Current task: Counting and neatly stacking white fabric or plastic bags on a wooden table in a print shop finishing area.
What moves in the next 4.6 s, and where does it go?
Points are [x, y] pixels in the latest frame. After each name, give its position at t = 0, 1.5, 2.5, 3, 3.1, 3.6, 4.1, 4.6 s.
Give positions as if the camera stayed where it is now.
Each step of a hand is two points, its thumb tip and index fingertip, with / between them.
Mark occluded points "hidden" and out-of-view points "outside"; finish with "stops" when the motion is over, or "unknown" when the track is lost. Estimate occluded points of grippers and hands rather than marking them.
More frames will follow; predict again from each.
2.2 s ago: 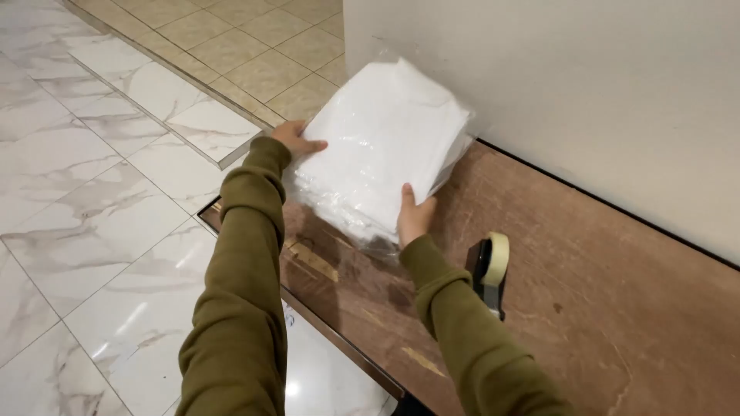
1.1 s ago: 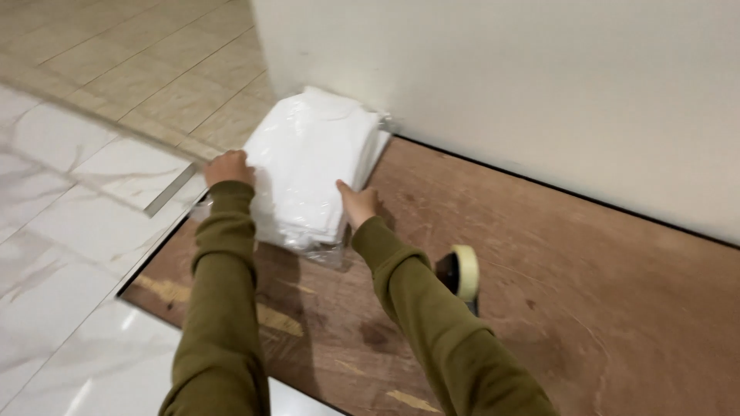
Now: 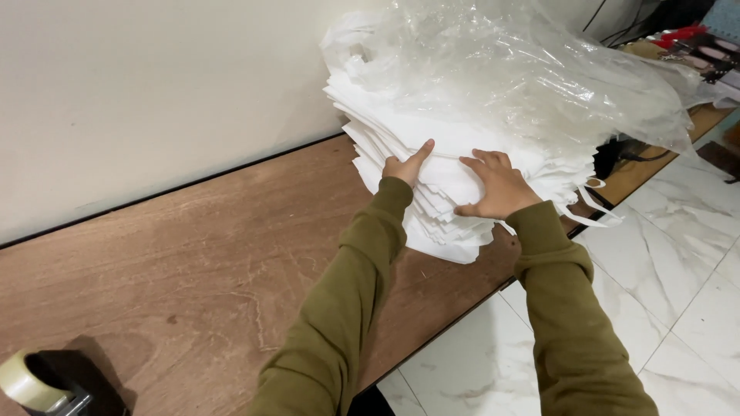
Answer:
white fabric tote bag: [451, 144] [253, 265] [247, 274] [247, 274] [247, 274] [247, 274] [247, 274] hidden
white fabric tote bag: hidden hidden [456, 118] [469, 126] [464, 128] [442, 140] [363, 158] [252, 275]
left hand: [431, 142]/[395, 161] [215, 304]/[190, 297] [394, 160]/[386, 165] [442, 142]/[421, 145] [434, 142]/[415, 144] [409, 156]/[393, 145] [310, 176]/[309, 148] [201, 313]/[188, 303]
right hand: [455, 209]/[462, 163] [301, 254]/[312, 231] [522, 147]/[522, 143] [528, 154]/[535, 153] [526, 157]/[534, 151] [491, 146]/[514, 155] [422, 162]/[454, 152] [300, 280]/[313, 255]

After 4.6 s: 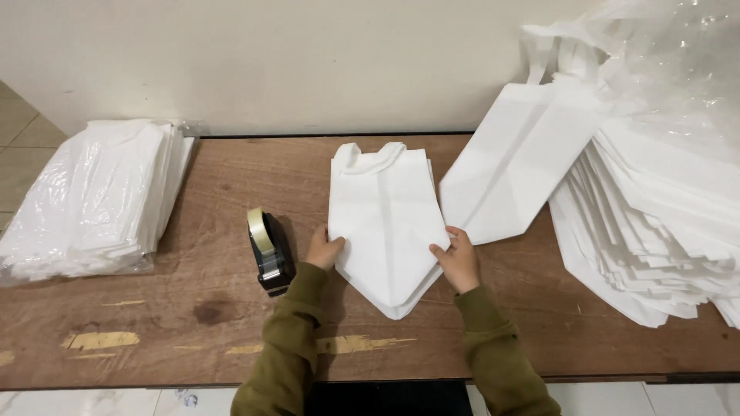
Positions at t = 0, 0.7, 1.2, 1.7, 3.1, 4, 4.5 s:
white fabric tote bag: [386, 225] [385, 228] [381, 230] [377, 236] [362, 223] [362, 223] hidden
white fabric tote bag: [515, 162] [515, 162] [515, 162] [515, 162] [509, 179] [414, 148] [362, 235]
left hand: [343, 239]/[333, 227] [336, 249]/[325, 237] [333, 247]/[321, 238] [326, 249]/[318, 241] [452, 180]/[442, 180] [360, 179]/[354, 171] [329, 249]/[320, 246]
right hand: [431, 246]/[449, 230] [425, 254]/[441, 240] [425, 248]/[443, 242] [424, 245]/[427, 246] [534, 212]/[548, 220] [482, 173]/[489, 163] [421, 229]/[428, 224]

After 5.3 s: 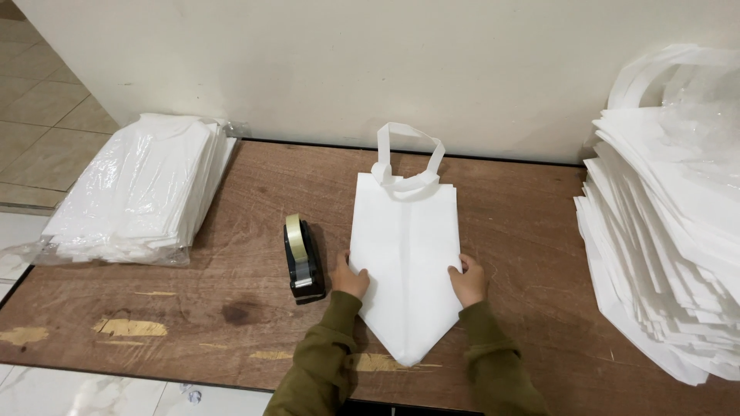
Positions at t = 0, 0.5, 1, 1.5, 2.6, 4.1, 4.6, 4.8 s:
white fabric tote bag: [405, 263] [410, 267] [410, 269] [412, 276] [433, 263] stops
white fabric tote bag: hidden hidden hidden hidden hidden [693, 204] [605, 189] [582, 187]
left hand: [364, 269]/[349, 252] [366, 274]/[353, 258] [368, 276]/[352, 261] [372, 278]/[356, 261] [445, 221]/[432, 213] [616, 203]/[595, 175] [541, 155]/[524, 148] [515, 149]/[505, 140]
right hand: [450, 268]/[461, 258] [455, 275]/[466, 263] [455, 274]/[466, 263] [457, 277]/[468, 265] [554, 226]/[556, 223] outside [656, 207]/[703, 211] [646, 193]/[687, 187]

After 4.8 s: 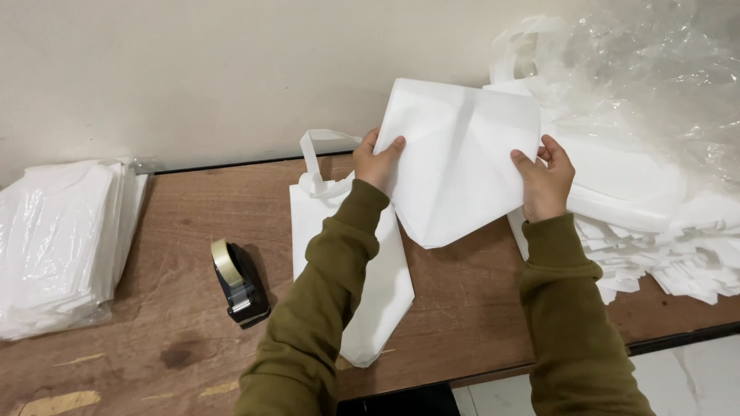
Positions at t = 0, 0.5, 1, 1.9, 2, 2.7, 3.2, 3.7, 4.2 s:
white fabric tote bag: [457, 159] [330, 218] [327, 269] [324, 271] [324, 272] [330, 270] [335, 269] [366, 257] [366, 257]
left hand: [401, 135]/[393, 128] [300, 240]/[285, 226] [296, 276]/[287, 266] [293, 274]/[285, 268] [297, 275]/[286, 273] [300, 274]/[295, 275] [300, 272]/[292, 273] [508, 158]/[492, 163] [541, 171]/[513, 167]
right hand: [516, 154]/[548, 142] [400, 211]/[422, 182] [388, 260]/[400, 242] [389, 258]/[398, 256] [386, 256]/[400, 258] [384, 255]/[398, 249] [387, 254]/[404, 246] [645, 169]/[647, 171] [634, 183]/[656, 194]

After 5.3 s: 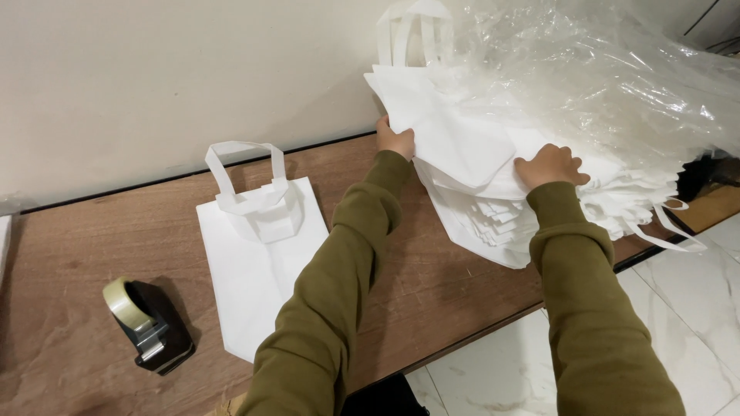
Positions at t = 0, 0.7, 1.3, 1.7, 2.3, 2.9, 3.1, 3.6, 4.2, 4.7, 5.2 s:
white fabric tote bag: [442, 125] [328, 140] [266, 277] [266, 277] [257, 280] [253, 284] [253, 284] [259, 282] [257, 263] stops
white fabric tote bag: hidden hidden [459, 124] [459, 124] [459, 124] [459, 124] [459, 124] [459, 124] [459, 124] [463, 126] [451, 110]
left hand: [410, 128]/[389, 118] [279, 109]/[253, 67] [231, 318]/[211, 309] [223, 316]/[217, 316] [210, 308]/[198, 293] [216, 312]/[201, 297] [215, 313]/[198, 298] [226, 308]/[213, 296] [398, 157]/[391, 164] [434, 148]/[419, 147] [419, 121]/[403, 125]
right hand: [524, 161]/[540, 165] [398, 152]/[416, 151] [328, 252]/[332, 238] [328, 260]/[333, 246] [322, 267]/[329, 247] [319, 271]/[326, 249] [317, 270]/[324, 249] [317, 269]/[323, 250] [484, 143]/[488, 137] [512, 151]/[526, 151] [503, 139]/[506, 136]

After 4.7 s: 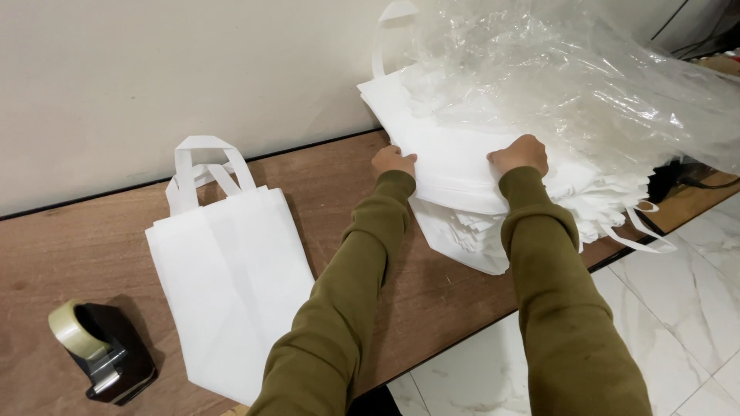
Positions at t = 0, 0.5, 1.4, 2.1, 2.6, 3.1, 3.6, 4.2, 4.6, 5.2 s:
white fabric tote bag: [445, 133] [433, 117] [221, 286] [233, 304] [228, 301] [222, 307] [219, 294] stops
white fabric tote bag: hidden hidden [351, 221] [351, 221] [351, 221] [351, 221] [351, 221] [353, 224] [339, 182] [182, 269]
left hand: [415, 156]/[400, 154] [400, 130]/[384, 132] [184, 335]/[140, 318] [181, 340]/[160, 330] [171, 319]/[150, 317] [170, 331]/[154, 323] [234, 295]/[211, 279] [334, 252]/[334, 262] [318, 201]/[311, 205] [104, 267]/[90, 259]
right hand: [495, 159]/[509, 159] [486, 147]/[488, 144] [289, 286]/[305, 255] [296, 292]/[304, 273] [277, 285]/[295, 277] [274, 291]/[294, 280] [317, 217]/[331, 205] [391, 186]/[397, 187] [395, 153]/[401, 152] [295, 261]/[302, 256]

